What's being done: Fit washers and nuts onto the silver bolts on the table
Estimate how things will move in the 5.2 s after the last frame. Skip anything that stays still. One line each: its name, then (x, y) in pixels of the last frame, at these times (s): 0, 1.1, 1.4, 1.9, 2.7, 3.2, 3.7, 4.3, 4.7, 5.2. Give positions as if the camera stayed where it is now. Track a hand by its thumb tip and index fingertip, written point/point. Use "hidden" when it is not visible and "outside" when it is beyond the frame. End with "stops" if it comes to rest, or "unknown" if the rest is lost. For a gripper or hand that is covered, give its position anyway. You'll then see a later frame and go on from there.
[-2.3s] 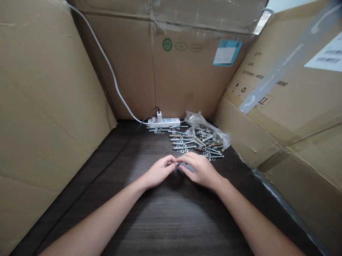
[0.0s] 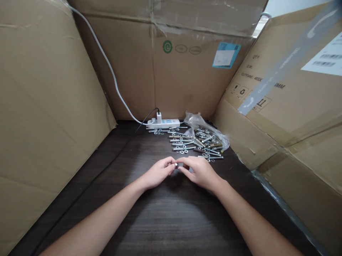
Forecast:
right hand: (181, 169)/(175, 164) (180, 169)/(176, 164) (180, 169)/(175, 164) (179, 170)/(176, 165) (179, 170)/(175, 165) (179, 171)/(175, 166) (178, 170)/(175, 165) (179, 169)/(176, 165) (179, 171)/(175, 167) (182, 164)/(183, 166)

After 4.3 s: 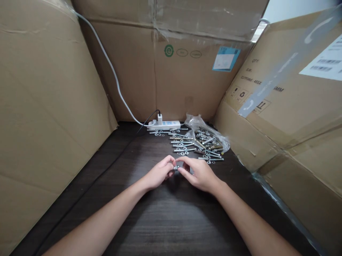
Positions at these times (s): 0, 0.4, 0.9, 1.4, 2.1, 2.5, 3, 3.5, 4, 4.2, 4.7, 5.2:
silver bolt with nut: (176, 168) (176, 169) (180, 164) (180, 160) (205, 133) hidden hidden hidden hidden hidden hidden hidden
long silver bolt: (212, 159) (212, 159) (212, 159) (212, 159) (212, 159) (212, 159) (206, 159) (191, 158) (180, 158) (178, 161) (178, 166) (178, 163)
left hand: (175, 165)/(175, 167) (175, 166)/(173, 168) (177, 165)/(176, 171) (178, 167)/(178, 170) (173, 162)/(174, 164) (174, 164)/(175, 167) (175, 165)/(176, 170) (171, 169)/(177, 160) (174, 169)/(179, 150) (178, 177)/(180, 152) (179, 175)/(183, 157) (180, 170)/(183, 153)
right hand: (180, 170)/(177, 166) (180, 173)/(176, 168) (183, 165)/(184, 168) (181, 164)/(178, 163) (205, 135)/(203, 134) (220, 156)/(217, 156) (218, 161)/(216, 161) (202, 162)/(201, 161) (185, 165)/(186, 164) (179, 167)/(181, 167) (181, 172)/(180, 173) (217, 160)/(214, 161)

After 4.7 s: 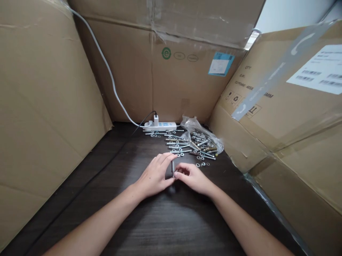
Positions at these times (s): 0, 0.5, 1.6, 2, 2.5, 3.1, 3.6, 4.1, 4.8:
long silver bolt: (173, 168) (174, 165) (175, 168) (174, 169) (175, 169) (175, 170) (174, 169) (175, 170) (179, 174)
flat silver washer: (198, 165) (198, 165) (198, 165) (198, 165) (198, 165) (198, 165) (198, 165) (198, 165) (182, 162)
left hand: (174, 177)/(179, 159) (175, 172)/(179, 155) (174, 177)/(179, 159) (174, 178)/(178, 158) (175, 179)/(179, 160) (175, 180)/(179, 160) (175, 179)/(179, 160) (175, 180)/(180, 160) (180, 186)/(186, 162)
right hand: (176, 174)/(175, 175) (211, 162)/(209, 163) (184, 171)/(182, 172) (212, 166)/(209, 164) (210, 166)/(210, 167) (205, 160)/(203, 161) (204, 162)/(204, 162) (200, 166)/(199, 165) (183, 161)/(179, 161)

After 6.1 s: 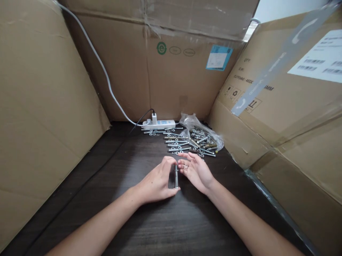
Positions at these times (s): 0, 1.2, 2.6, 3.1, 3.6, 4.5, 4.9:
small silver nut: (202, 161) (202, 161) (191, 161) (181, 164) (181, 164) (179, 169) (179, 171)
left hand: (177, 189)/(180, 167) (180, 197)/(186, 174) (176, 185)/(178, 168) (179, 189)/(182, 167) (179, 188)/(184, 170) (177, 191)/(182, 169) (178, 193)/(184, 168)
right hand: (188, 153)/(181, 155) (190, 155)/(177, 155) (191, 163)/(190, 162) (183, 165)/(179, 164) (183, 165)/(179, 163) (180, 170)/(177, 170) (180, 172)/(177, 171)

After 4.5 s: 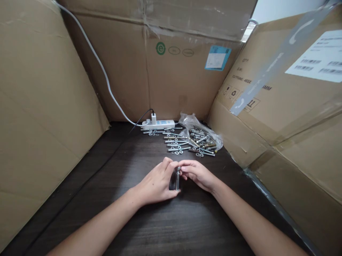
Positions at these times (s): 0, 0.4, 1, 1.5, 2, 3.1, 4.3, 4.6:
left hand: (177, 190)/(182, 169) (178, 193)/(184, 167) (177, 192)/(184, 166) (177, 190)/(183, 167) (177, 191)/(183, 166) (176, 187)/(181, 165) (175, 185)/(181, 165) (174, 184)/(181, 164)
right hand: (180, 169)/(177, 170) (180, 172)/(177, 170) (180, 171)/(178, 170) (180, 170)/(179, 169) (181, 168)/(178, 168) (186, 161)/(181, 166) (187, 160)/(180, 163) (186, 160)/(178, 163)

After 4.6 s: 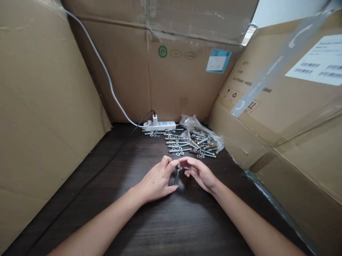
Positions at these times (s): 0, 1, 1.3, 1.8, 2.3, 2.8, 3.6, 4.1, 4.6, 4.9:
long silver bolt: (176, 176) (179, 166) (178, 166) (179, 165) (178, 163) (220, 146) hidden hidden hidden hidden
long silver bolt: (208, 153) (208, 153) (208, 153) (208, 153) (208, 153) (208, 153) (206, 153) (205, 152) (193, 159) (195, 160)
small silver nut: (178, 167) (184, 160) (183, 160) (184, 159) (183, 158) hidden hidden hidden hidden hidden
left hand: (175, 185)/(182, 165) (176, 172)/(172, 178) (176, 174)/(171, 177) (176, 171)/(170, 178) (176, 172)/(174, 176) (174, 172)/(172, 176) stops
right hand: (187, 161)/(179, 164) (184, 161)/(182, 159) (183, 163)/(182, 161) (184, 161)/(183, 159) (178, 168)/(175, 167) (215, 146)/(211, 143) (214, 157)/(211, 158) (205, 154)/(201, 153) (196, 159)/(192, 157) (207, 159)/(203, 159)

